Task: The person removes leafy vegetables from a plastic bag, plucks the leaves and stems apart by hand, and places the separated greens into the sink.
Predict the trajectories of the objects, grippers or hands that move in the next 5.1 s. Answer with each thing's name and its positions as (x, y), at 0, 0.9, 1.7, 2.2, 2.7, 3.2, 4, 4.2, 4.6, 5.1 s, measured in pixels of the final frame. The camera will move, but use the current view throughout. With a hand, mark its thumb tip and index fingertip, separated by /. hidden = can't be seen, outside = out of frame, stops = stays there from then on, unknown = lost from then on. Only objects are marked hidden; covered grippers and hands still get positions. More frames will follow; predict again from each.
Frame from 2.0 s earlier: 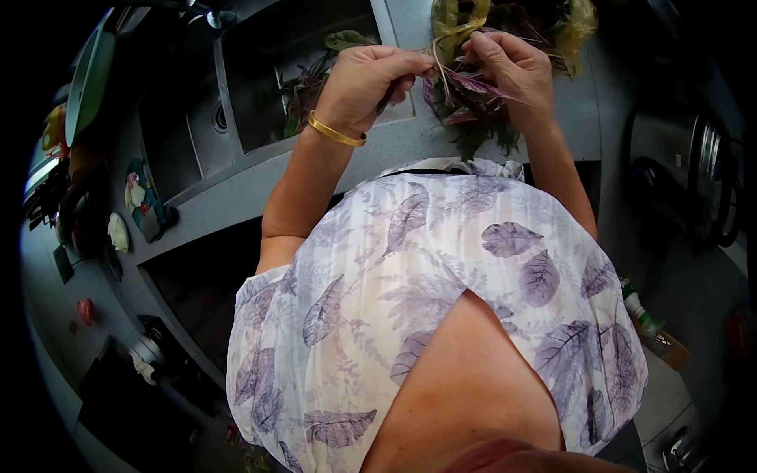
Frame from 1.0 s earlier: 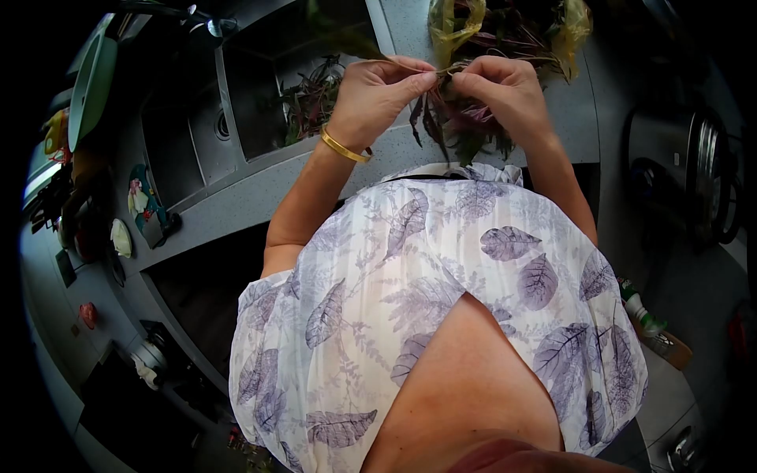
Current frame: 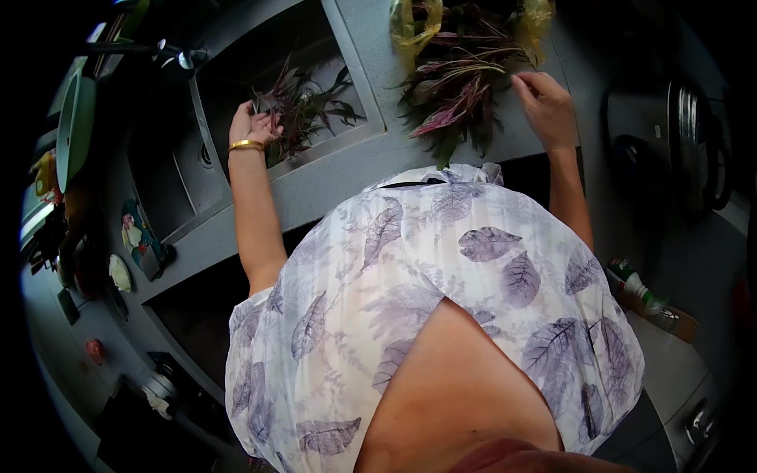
purple-green leafy sprig: (471, 69) (464, 59) (426, 66) (417, 59) (416, 77) (409, 86) (379, 74) (364, 103) (275, 118) hidden
left hand: (251, 101)/(268, 111) (401, 45)/(410, 41) (415, 34)/(425, 29) (395, 33)/(409, 35) (401, 46)/(421, 48) (405, 52)/(423, 59) (380, 46)/(407, 43) (380, 48)/(394, 59) (251, 74)/(254, 74) (405, 73)/(407, 66)
right hand: (515, 79)/(519, 74) (507, 35)/(510, 29) (446, 4)/(446, 5) (434, 17)/(433, 18) (424, 19)/(425, 21) (417, 26)/(420, 23) (410, 34)/(409, 38) (413, 38)/(412, 27) (535, 69)/(532, 69) (505, 60)/(514, 50)

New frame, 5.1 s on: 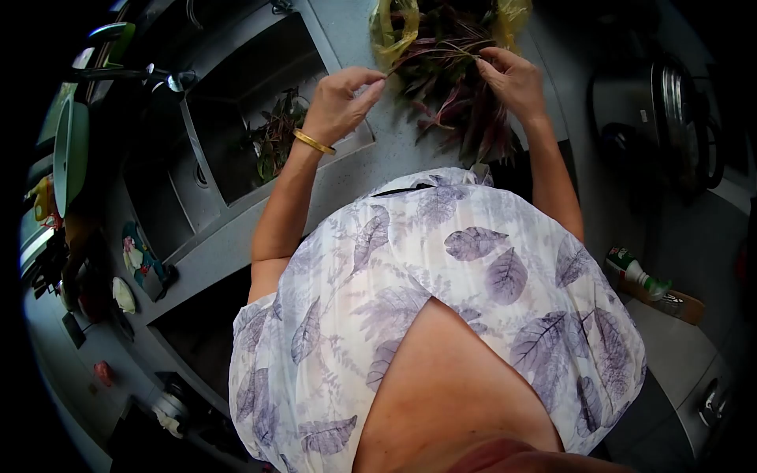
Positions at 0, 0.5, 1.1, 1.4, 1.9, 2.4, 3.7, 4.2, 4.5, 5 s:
purple-green leafy sprig: (444, 59) (460, 60) (436, 63) (420, 67) (386, 66) (377, 77) (384, 95) (368, 100) (365, 119) hidden
left hand: (379, 85)/(381, 78) (450, 45)/(452, 37) (433, 47)/(436, 40) (419, 48)/(424, 40) (382, 32)/(391, 36) (382, 38)/(390, 40) (401, 60)/(404, 59) (369, 44)/(378, 55) (379, 54)/(391, 62) (279, 74)/(263, 61)
right hand: (476, 61)/(484, 51) (485, 53)/(485, 50) (463, 28)/(460, 22) (445, 28)/(442, 24) (428, 28)/(424, 24) (408, 39)/(410, 35) (427, 35)/(422, 35) (414, 48)/(410, 45) (386, 72)/(386, 56) (425, 131)/(433, 117)

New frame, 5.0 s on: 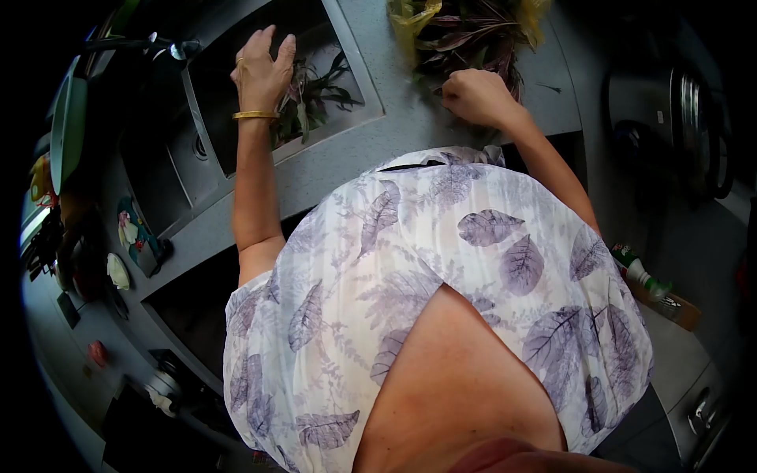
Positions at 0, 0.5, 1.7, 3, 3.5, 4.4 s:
purple-green leafy sprig: hidden (444, 49) (471, 61) (433, 86) (426, 94) (419, 97)
left hand: (289, 39)/(272, 24) (415, 70)/(426, 49) (426, 48)/(432, 37) (416, 56)/(415, 48) (412, 57)/(406, 53) (409, 57)/(406, 50)
right hand: (442, 108)/(451, 94) (464, 29)/(450, 33) (498, 56)/(495, 54) (441, 12)/(439, 23) (433, 17)/(431, 26) (419, 27)/(418, 39)

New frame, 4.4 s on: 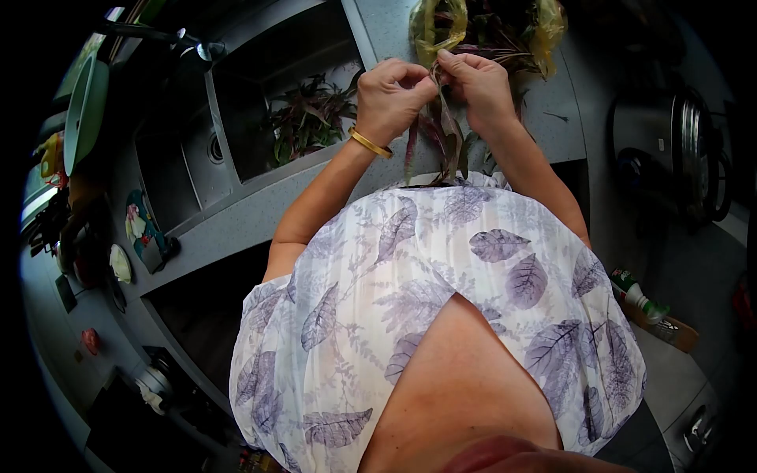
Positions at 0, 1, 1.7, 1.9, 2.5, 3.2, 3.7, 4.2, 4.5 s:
purple-green leafy sprig: (438, 121) (330, 116) hidden hidden hidden hidden hidden hidden hidden
purple-green leafy sprig: hidden (445, 145) (443, 104) (442, 113) (425, 123) (403, 121) (405, 113) (313, 107) hidden
left hand: (431, 82)/(428, 75) (325, 58)/(327, 59) (418, 82)/(425, 72) (439, 82)/(444, 76) (425, 84)/(428, 82) (410, 80)/(416, 88) (402, 78)/(420, 85) (304, 77)/(292, 67) (343, 82)/(339, 77)
right hand: (442, 53)/(439, 65) (458, 125)/(438, 118) (473, 80)/(471, 76) (451, 89)/(451, 84) (453, 61)/(447, 62) (439, 63)/(441, 70) (437, 69)/(441, 78) (532, 108)/(529, 105) (542, 103)/(543, 102)

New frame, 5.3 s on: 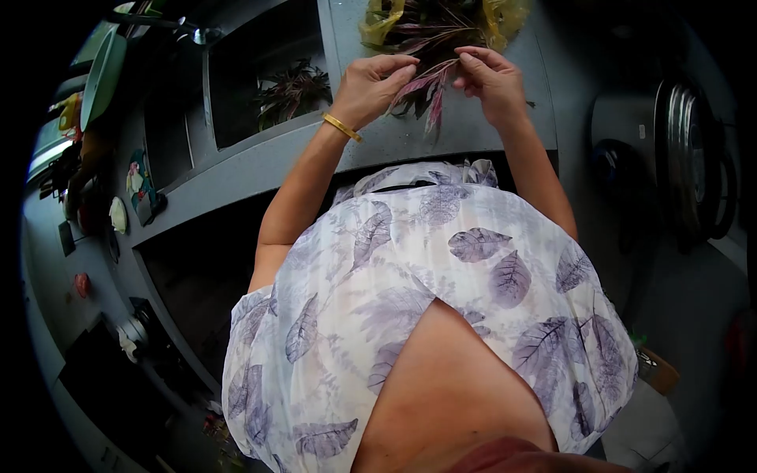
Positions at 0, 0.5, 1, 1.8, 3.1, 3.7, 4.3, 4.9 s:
purple-green leafy sprig: (428, 90) (427, 123) (423, 128) (383, 107) hidden hidden hidden hidden
purple-green leafy sprig: hidden hidden hidden hidden (462, 113) (436, 116) (425, 126) (381, 117)
left hand: (410, 70)/(413, 61) (428, 83)/(430, 84) (425, 92)/(434, 97) (390, 83)/(396, 82) (438, 102)/(447, 91) (435, 100)/(429, 93) (416, 104)/(413, 100) (367, 68)/(373, 75)
right hand: (465, 55)/(458, 49) (463, 67)/(447, 67) (449, 74)/(434, 73) (438, 66)/(429, 68) (475, 80)/(471, 81) (447, 86)/(441, 90) (443, 77)/(438, 78) (400, 76)/(407, 73)

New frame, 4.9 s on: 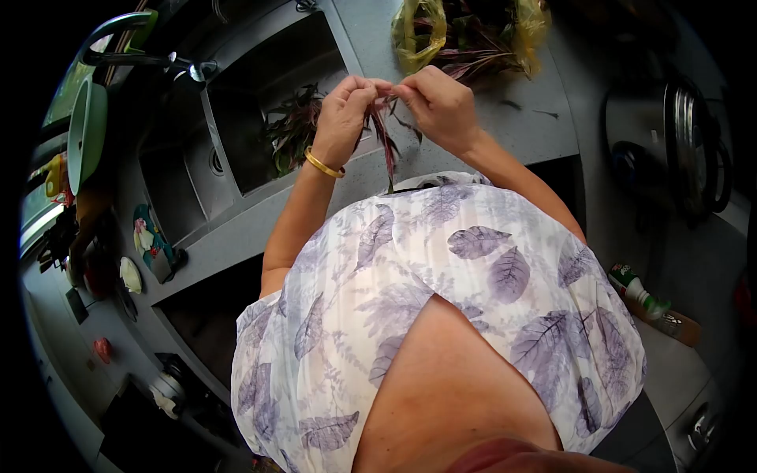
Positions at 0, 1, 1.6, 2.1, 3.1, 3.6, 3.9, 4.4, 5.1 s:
purple-green leafy sprig: hidden (457, 59) (443, 69) (428, 81) (364, 131) hidden hidden hidden hidden
purple-green leafy sprig: hidden hidden hidden hidden hidden (462, 61) (469, 60) (451, 68) (428, 73)
left hand: (369, 82)/(376, 89) (364, 59)/(367, 43) (441, 52)/(440, 41) (439, 64)/(441, 55) (377, 90)/(372, 85) (314, 81)/(307, 68) (373, 72)/(372, 58) (435, 91)/(442, 82) (429, 99)/(429, 91)
right hand: (400, 88)/(407, 85) (517, 36)/(518, 37) (478, 33)/(476, 33) (454, 42)/(447, 42) (395, 103)/(397, 98) (484, 98)/(496, 97) (506, 83)/(509, 82) (492, 65)/(483, 74) (461, 72)/(459, 83)

